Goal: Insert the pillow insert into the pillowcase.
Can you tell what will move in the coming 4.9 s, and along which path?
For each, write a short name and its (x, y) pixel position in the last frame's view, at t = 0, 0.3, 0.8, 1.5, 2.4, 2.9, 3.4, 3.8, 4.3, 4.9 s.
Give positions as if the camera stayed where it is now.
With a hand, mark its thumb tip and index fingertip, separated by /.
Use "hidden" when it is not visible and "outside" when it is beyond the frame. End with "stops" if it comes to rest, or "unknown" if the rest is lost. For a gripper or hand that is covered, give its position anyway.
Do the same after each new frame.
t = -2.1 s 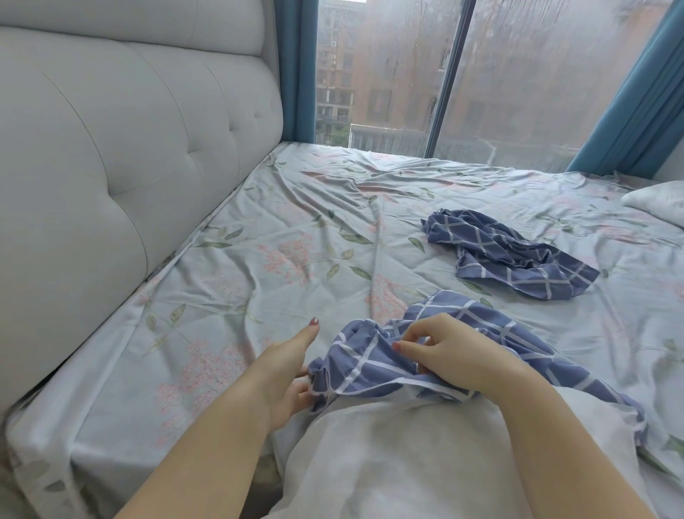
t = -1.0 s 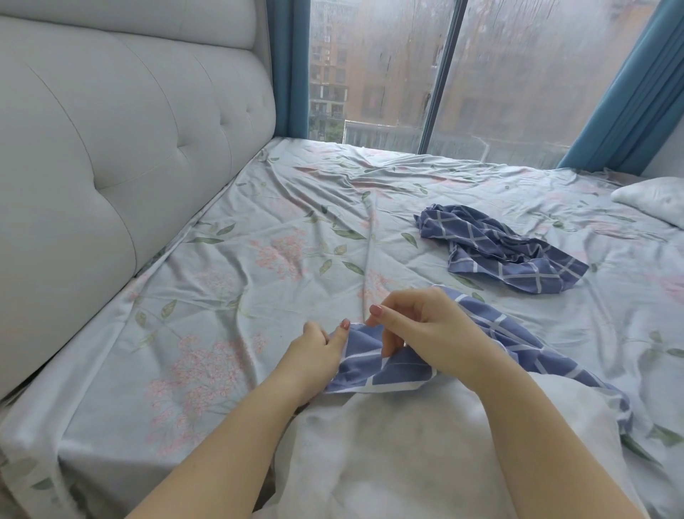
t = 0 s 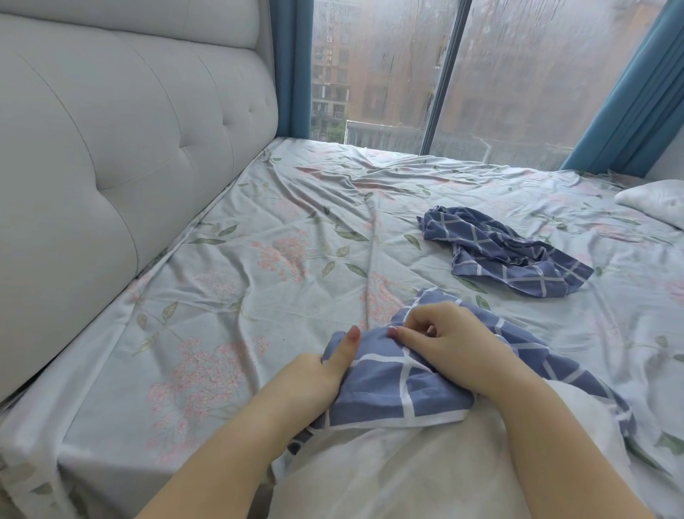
blue checked pillowcase: (411, 375) (419, 370) (427, 377) (429, 380) (242, 345) (220, 332) (280, 314) (297, 296) (314, 313) (261, 319)
white pillow insert: (422, 471) (425, 473) (437, 485) (439, 486) (302, 461) (312, 455) (291, 447) (291, 456) (285, 474) (291, 473)
left hand: (361, 323)/(348, 391) (364, 318)/(370, 339) (368, 367)/(353, 425) (400, 357)/(391, 393) (177, 325)/(152, 368) (334, 345)/(309, 344) (264, 283)/(249, 322) (283, 235)/(308, 258) (316, 262)/(331, 295) (352, 381)/(340, 309)
right hand: (388, 327)/(412, 350) (410, 296)/(438, 330) (414, 302)/(455, 334) (410, 295)/(444, 332) (426, 315)/(430, 359) (383, 366)/(396, 372) (360, 354)/(366, 357) (356, 379)/(337, 363) (428, 330)/(331, 323) (429, 333)/(348, 317)

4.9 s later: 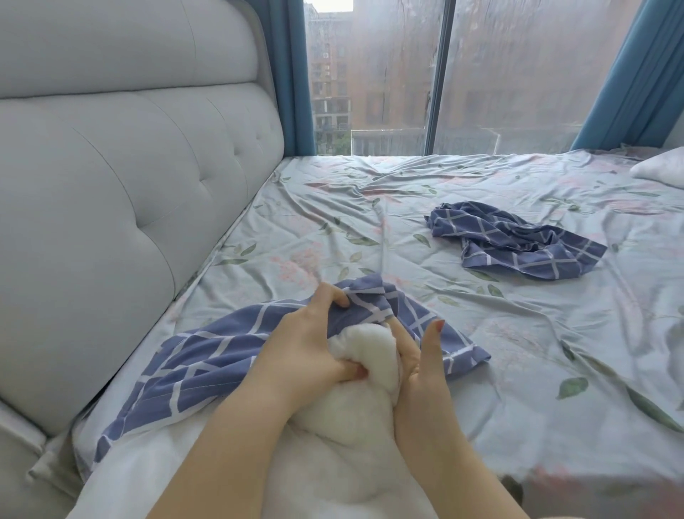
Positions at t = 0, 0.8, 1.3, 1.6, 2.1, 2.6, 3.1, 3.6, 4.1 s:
blue checked pillowcase: (283, 319) (329, 318) (322, 321) (322, 321) (325, 317) (337, 315) (339, 309) (341, 315) (323, 310)
white pillow insert: (321, 444) (314, 455) (311, 455) (312, 457) (310, 460) (312, 456) (302, 453) stops
left hand: (366, 365)/(350, 304) (337, 325)/(312, 331) (349, 342)/(320, 340) (333, 333)/(305, 340) (353, 349)/(335, 320) (354, 334)/(335, 328) (320, 312)/(327, 311) (343, 338)/(344, 350) (325, 331)/(337, 336)
right hand: (427, 316)/(358, 311) (396, 328)/(370, 329) (366, 337)/(351, 322) (363, 339)/(365, 344) (372, 331)/(374, 343) (365, 342)/(362, 324) (313, 352)/(315, 369) (356, 317)/(325, 309) (385, 332)/(345, 339)

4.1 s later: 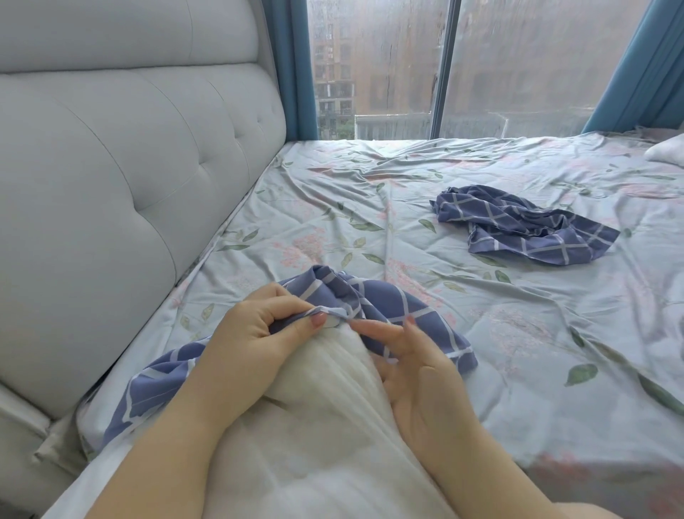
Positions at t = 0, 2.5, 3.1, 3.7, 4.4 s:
blue checked pillowcase: (326, 294) (295, 255) (370, 286) (379, 302) (377, 296)
white pillow insert: (305, 439) (299, 412) (377, 402) (377, 425) (391, 433)
left hand: (328, 315)/(340, 320) (196, 308)/(196, 286) (275, 349)/(279, 320) (260, 360)/(273, 344) (378, 339)/(378, 328)
right hand: (391, 317)/(349, 324) (430, 274)/(398, 327) (479, 323)/(459, 352) (502, 349)/(495, 375) (438, 342)/(432, 328)

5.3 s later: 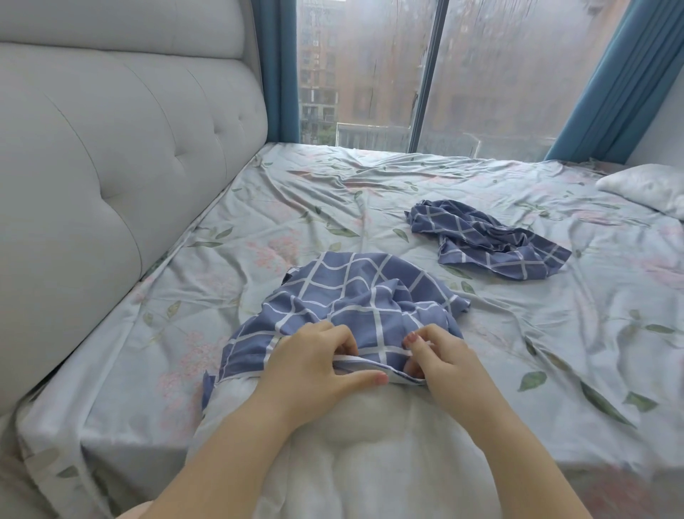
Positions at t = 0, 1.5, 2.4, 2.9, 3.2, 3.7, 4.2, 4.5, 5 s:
blue checked pillowcase: (347, 305) (338, 282) (352, 295) (340, 299) (336, 306) (337, 314) (340, 312) (338, 310) (351, 292)
white pillow insert: (358, 455) (367, 439) (353, 437) (355, 436) (351, 448) (354, 460) (325, 448) (318, 444) (301, 429)
left hand: (385, 375)/(349, 360) (433, 345)/(391, 301) (329, 326)/(346, 307) (368, 332)/(378, 330) (389, 356)/(380, 358) (402, 391)/(389, 385) (264, 324)/(231, 332) (290, 311)/(254, 305) (306, 354)/(299, 269)
right hand: (409, 332)/(406, 354) (417, 309)/(402, 316) (410, 347)/(416, 370) (435, 319)/(440, 321) (402, 320)/(378, 342) (417, 322)/(412, 314) (362, 359)/(357, 343) (344, 373)/(348, 333) (334, 332)/(329, 296)

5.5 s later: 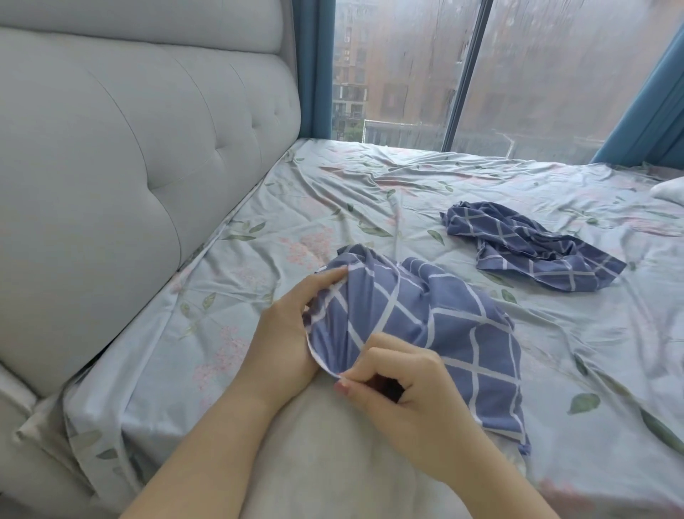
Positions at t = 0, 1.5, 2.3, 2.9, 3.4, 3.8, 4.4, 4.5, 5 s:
blue checked pillowcase: (411, 321) (385, 342) (391, 341) (400, 347) (406, 353) (405, 342) (392, 339) (390, 338) (398, 352)
white pillow insert: (342, 460) (337, 511) (342, 515) (355, 505) (361, 511) (366, 512) (371, 480) (375, 477) (341, 489)
left hand: (340, 313)/(347, 268) (295, 365)/(307, 329) (289, 369)/(318, 336) (291, 368)/(309, 330) (318, 381)/(333, 347) (309, 417)/(338, 408) (356, 292)/(356, 320) (375, 316)/(366, 341) (385, 327)/(403, 341)
right hand: (338, 381)/(348, 395) (307, 411)/(285, 403) (318, 387)/(297, 347) (331, 373)/(296, 372) (315, 367)/(295, 356) (358, 339)/(337, 361) (505, 312)/(462, 311) (508, 315)/(466, 309) (396, 400)/(362, 456)

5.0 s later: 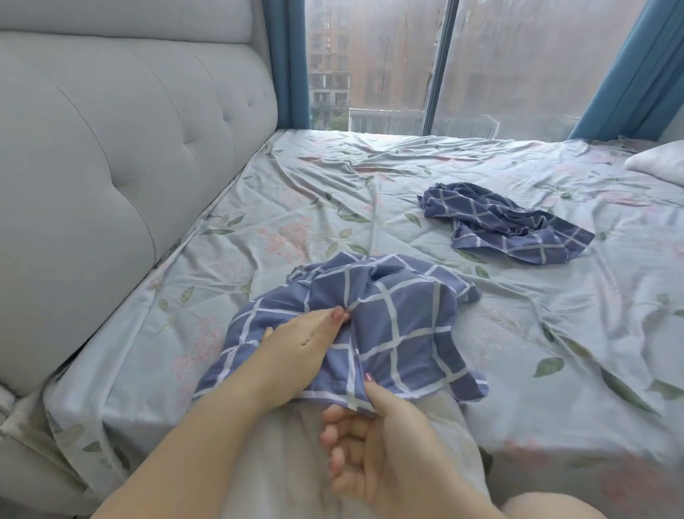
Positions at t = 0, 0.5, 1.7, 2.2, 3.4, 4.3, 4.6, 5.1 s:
blue checked pillowcase: (358, 326) (352, 309) (330, 289) (298, 283) (313, 322) (325, 326) (337, 331) (346, 324)
white pillow insert: (305, 455) (377, 458) (367, 424) (342, 422) (379, 448) (326, 437) (336, 444) (316, 427)
left hand: (342, 303)/(365, 317) (443, 423)/(417, 335) (375, 310)/(383, 293) (344, 299)/(357, 282) (397, 385)/(375, 393) (265, 298)/(221, 304) (305, 291)/(270, 265) (242, 253)/(283, 296)
right hand: (359, 372)/(323, 424) (515, 290)/(483, 306) (441, 275)/(394, 306) (412, 281)/(385, 331) (443, 281)/(412, 303) (367, 329)/(397, 284) (382, 302)/(405, 281) (364, 278)/(345, 290)

